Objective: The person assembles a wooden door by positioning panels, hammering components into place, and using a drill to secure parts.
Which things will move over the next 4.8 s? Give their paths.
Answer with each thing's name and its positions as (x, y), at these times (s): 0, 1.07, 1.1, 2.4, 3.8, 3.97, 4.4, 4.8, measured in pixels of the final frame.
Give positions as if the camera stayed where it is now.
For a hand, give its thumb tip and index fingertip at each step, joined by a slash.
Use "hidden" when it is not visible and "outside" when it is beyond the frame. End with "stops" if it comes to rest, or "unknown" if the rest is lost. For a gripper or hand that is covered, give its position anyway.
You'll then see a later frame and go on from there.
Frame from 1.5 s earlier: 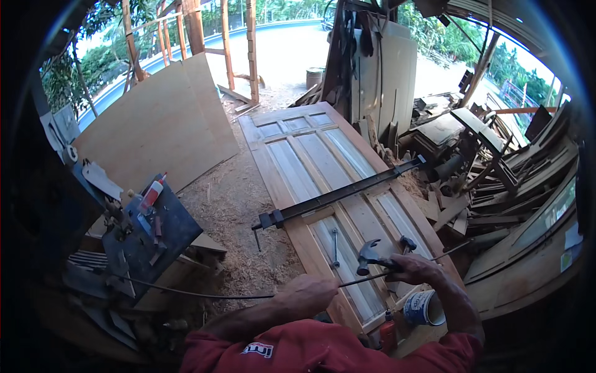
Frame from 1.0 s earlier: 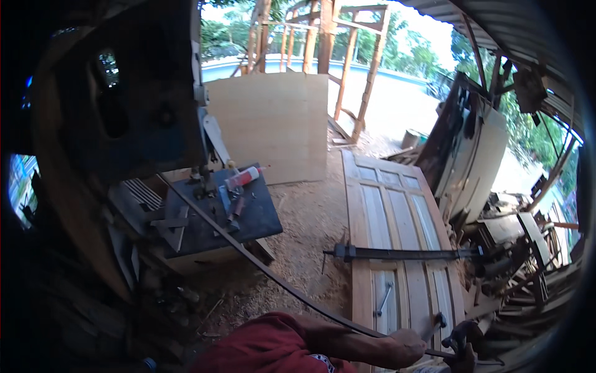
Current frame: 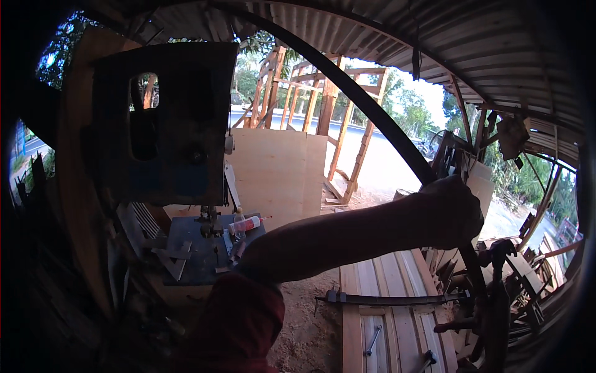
claw hammer with black handle: (498, 266) (446, 313) (450, 318) outside (402, 365) (400, 367) (422, 346) (416, 329)
long thin metal bar clamp: (424, 171) (444, 288) (441, 287) (420, 304) (415, 309) stops
left hand: (454, 232)/(452, 231) (468, 257)/(462, 270) (469, 256)/(462, 269) (445, 303)/(438, 307) stops
right hand: (478, 307)/(483, 290) (439, 314)/(443, 312) (443, 315)/(445, 313) outside (401, 365)/(402, 366) (399, 368)/(401, 369) (423, 346)/(419, 348) (418, 329)/(412, 332)

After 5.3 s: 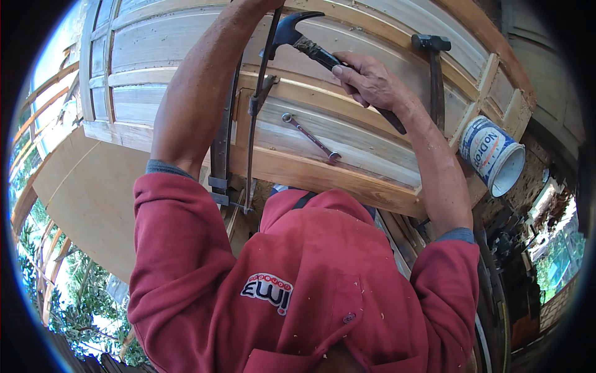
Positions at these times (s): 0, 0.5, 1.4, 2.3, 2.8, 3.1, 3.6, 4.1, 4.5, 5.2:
claw hammer with black handle: (328, 60) (336, 59) (349, 49) (370, 50) (379, 23) (367, 44) (342, 61) (348, 59) (360, 45) (314, 156)
long thin metal bar clamp: (273, 33) (275, 35) (273, 38) (280, 33) (282, 27) (282, 31) (285, 25) (285, 22) (284, 20) (277, 52)
right hand: (335, 71)/(328, 64) (341, 69)/(335, 75) (352, 65)/(351, 65) (372, 58)/(363, 59) (368, 38)/(358, 41) (367, 59)/(370, 62) (341, 71)/(348, 69) (343, 76)/(346, 73) (356, 58)/(357, 65) (317, 161)/(311, 166)

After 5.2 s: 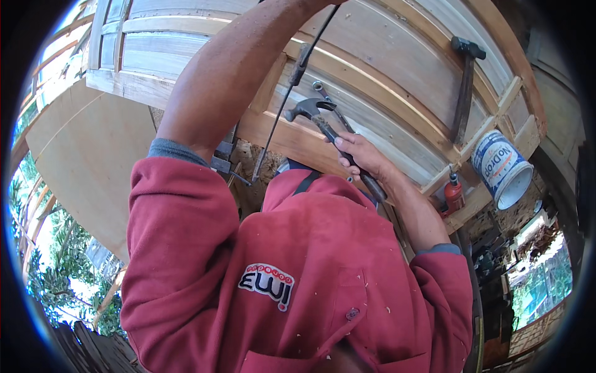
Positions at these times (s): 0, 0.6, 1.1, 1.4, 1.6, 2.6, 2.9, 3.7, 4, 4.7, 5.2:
claw hammer with black handle: (333, 137) (335, 111) (328, 122) (338, 124) (344, 144) (327, 116) (368, 107) (366, 41) (391, 49) (360, 107) (414, 71)
long thin metal bar clamp: (328, 21) (325, 15) (318, 14) (314, 18) (311, 12) outside (316, 3) (319, 8) (317, 4) (308, 24) (322, 1)
right hand: (336, 142)/(328, 147) (347, 126)/(332, 107) (343, 130)/(334, 112) (354, 135)/(346, 119) (358, 152)/(351, 138) (330, 124)/(333, 110) (370, 122)/(372, 119) (376, 50)/(369, 49) (392, 55)/(385, 65) (363, 112)/(360, 122) (413, 79)/(403, 82)

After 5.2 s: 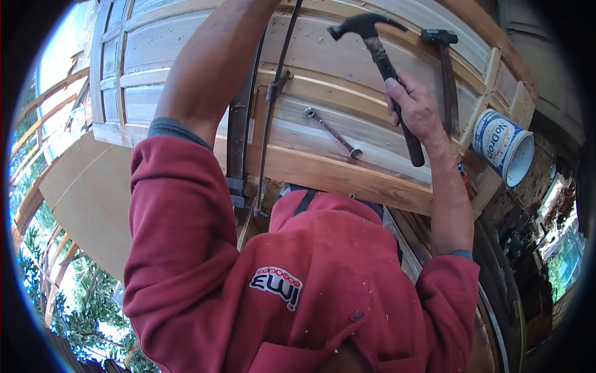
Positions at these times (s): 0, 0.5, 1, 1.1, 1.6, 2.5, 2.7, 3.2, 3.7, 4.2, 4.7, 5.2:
claw hammer with black handle: (389, 73) (342, 78) (357, 47) (373, 34) (339, 76) (372, 23) (356, 70) (347, 54) (360, 23) (362, 22) (346, 11) outside
long thin metal bar clamp: (292, 28) (304, 16) (301, 18) (300, 20) (301, 22) (300, 30) (308, 15) (299, 31) (300, 37) (299, 31) (329, 26) outside
left hand: outside outside outside outside outside (282, 96)/(284, 120) (283, 99)/(285, 122) (281, 97)/(282, 121) (285, 104)/(286, 126) (281, 99)/(283, 124) (294, 105)/(290, 126) (281, 95)/(294, 102)
right hand: (389, 81)/(383, 85) (343, 80)/(337, 68) (364, 54)/(362, 53) (362, 58)/(361, 58) (341, 92)/(343, 85) (361, 57)/(358, 52) (358, 77)/(356, 64) (354, 60)/(356, 58) (362, 32)/(365, 36) (361, 34)/(367, 37) outside outside

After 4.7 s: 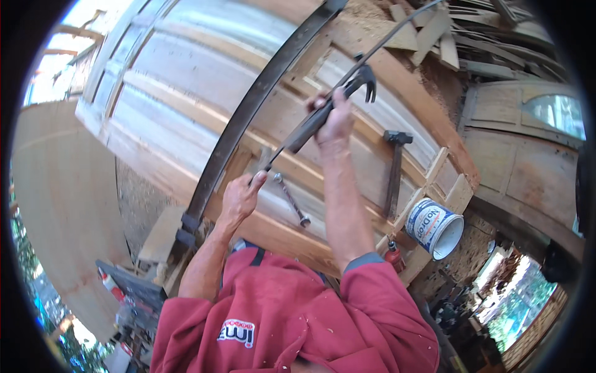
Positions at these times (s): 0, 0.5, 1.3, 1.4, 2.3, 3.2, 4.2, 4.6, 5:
claw hammer with black handle: (331, 107) (321, 82) (330, 97) (335, 104) (344, 134) (301, 123) (324, 119) (336, 151) (333, 144)
long thin metal bar clamp: (314, 117) (330, 58) (286, 101) (288, 103) (299, 115) (281, 124) (291, 118) (296, 123) (298, 129)
left hand: (265, 173)/(255, 188) (258, 162)/(263, 169) (260, 164)/(261, 170) (260, 165)/(260, 170) (266, 173)/(264, 175) (255, 186)/(251, 190) (261, 184)/(254, 191) (264, 189)/(255, 196) (267, 192)/(258, 197)
right hand: (340, 88)/(333, 90) (315, 76)/(317, 81) (324, 90)/(325, 95) (327, 97)/(328, 101) (344, 134)/(338, 140) (286, 90)/(295, 70) (317, 95)/(319, 94) (340, 148)/(334, 146) (335, 145)/(330, 137)

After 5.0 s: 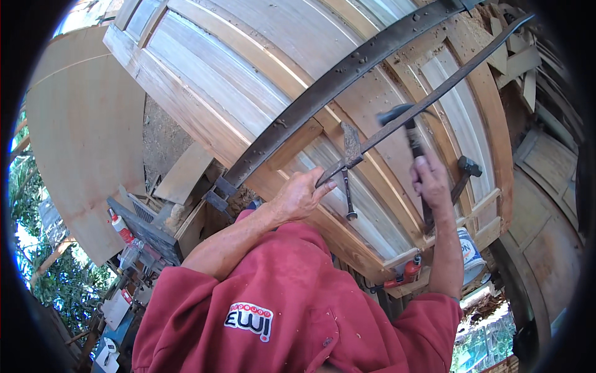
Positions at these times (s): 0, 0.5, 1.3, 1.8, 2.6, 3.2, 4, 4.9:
claw hammer with black handle: (418, 156) (432, 163) (402, 177) (445, 154) (360, 211) (357, 198) (451, 160) (390, 119)
right hand: (421, 160)/(416, 146) (432, 165)/(426, 154) (421, 166)/(421, 149) (429, 162)/(427, 152) (361, 216)/(360, 198) (357, 200)/(360, 182) (458, 161)/(445, 146) (384, 122)/(395, 112)

